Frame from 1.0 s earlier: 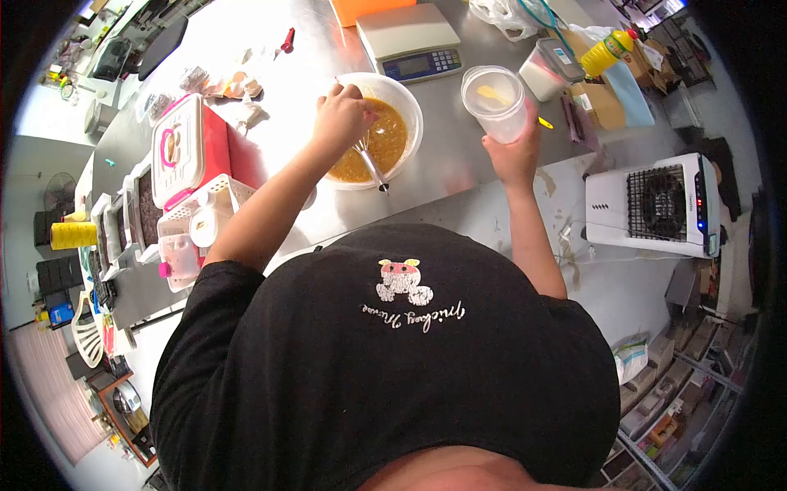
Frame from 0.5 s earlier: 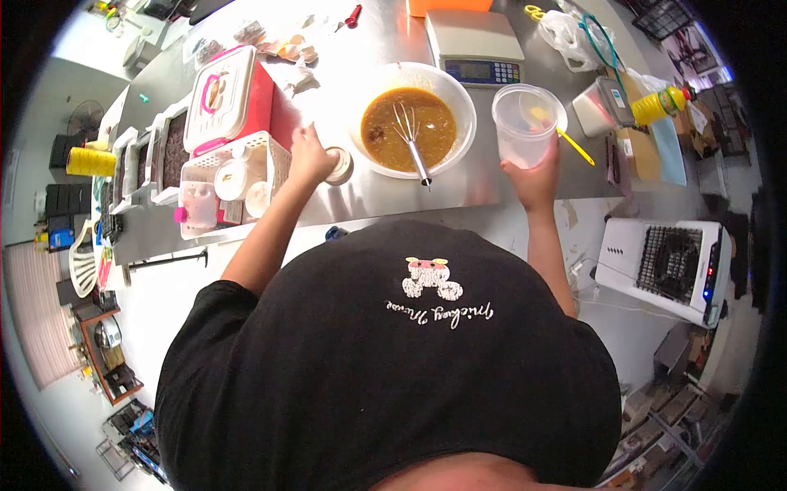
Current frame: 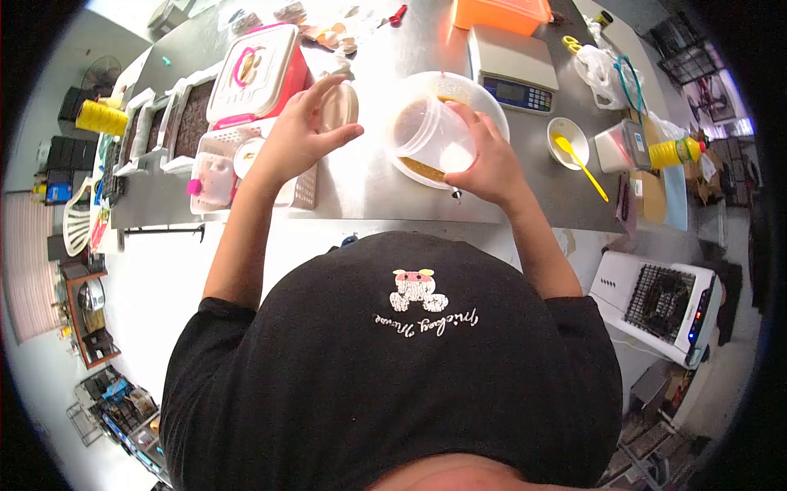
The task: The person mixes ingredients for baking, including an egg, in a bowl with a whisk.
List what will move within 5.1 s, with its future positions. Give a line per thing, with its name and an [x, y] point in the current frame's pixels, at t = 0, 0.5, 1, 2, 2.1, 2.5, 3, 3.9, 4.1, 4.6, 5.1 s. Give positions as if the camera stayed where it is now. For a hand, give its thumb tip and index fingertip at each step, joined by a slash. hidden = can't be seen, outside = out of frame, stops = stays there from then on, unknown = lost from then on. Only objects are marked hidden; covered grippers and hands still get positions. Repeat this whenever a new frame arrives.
clear plastic jar: [433, 135] [311, 195] [220, 186] hidden hidden hidden [251, 185] stops
round beige jar lid: [338, 108] [263, 202] [202, 172] hidden hidden hidden [234, 185] stops
metal whisk: [455, 191] [455, 191] [455, 191] [455, 191] [455, 191] [421, 126] [441, 67] [417, 83] [444, 78] [448, 98] [476, 69]
large white mixing bowl: [448, 129] [448, 129] [448, 129] [448, 129] [448, 129] [448, 129] [445, 133] [439, 136] [444, 136] [454, 147] [448, 155]
left hand: [360, 133]/[343, 81] [273, 244]/[260, 173] [203, 194]/[195, 149] [241, 207]/[240, 173] [240, 202]/[236, 167] [385, 175]/[396, 129] [411, 31]/[414, 48] [395, 55]/[393, 70] [412, 60]/[414, 77] [425, 85]/[420, 96] [435, 47]/[433, 65]
right hand: [453, 175]/[457, 107] [324, 223]/[288, 156] [282, 188]/[273, 133] [407, 209]/[419, 172] [438, 204]/[470, 179] [451, 138]/[453, 124] [495, 115]/[503, 99] [496, 117]/[488, 92] [499, 119]/[491, 94] [509, 128]/[502, 102] [505, 136]/[495, 110]

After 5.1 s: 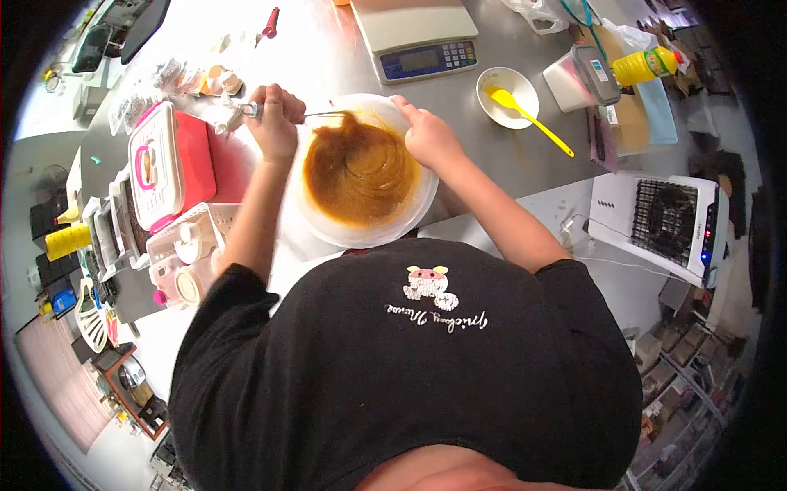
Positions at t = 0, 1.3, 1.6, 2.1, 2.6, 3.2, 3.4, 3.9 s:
metal whisk: [305, 115] [315, 150] [337, 162] [342, 124] [390, 123] [455, 165] stops
large white mixing bowl: [364, 171] [372, 175] [386, 173] [390, 168] [394, 162] [465, 160] stops
digital kitchen scale: [416, 37] [416, 37] [416, 37] [416, 37] [416, 37] [416, 37] [415, 29] [394, 59]
left hand: [272, 86]/[281, 108] [315, 87]/[313, 107] [326, 116]/[321, 138] [331, 75]/[329, 95] [358, 77]/[362, 94] [355, 96]/[358, 63] [376, 29]/[366, 35] [356, 68]/[351, 73]
right hand: [417, 128]/[396, 101] [422, 129]/[398, 104] [440, 126]/[418, 99] [446, 125]/[424, 98] [453, 127]/[434, 96] [532, 178]/[543, 145] [532, 182]/[533, 169] [535, 172]/[518, 151]

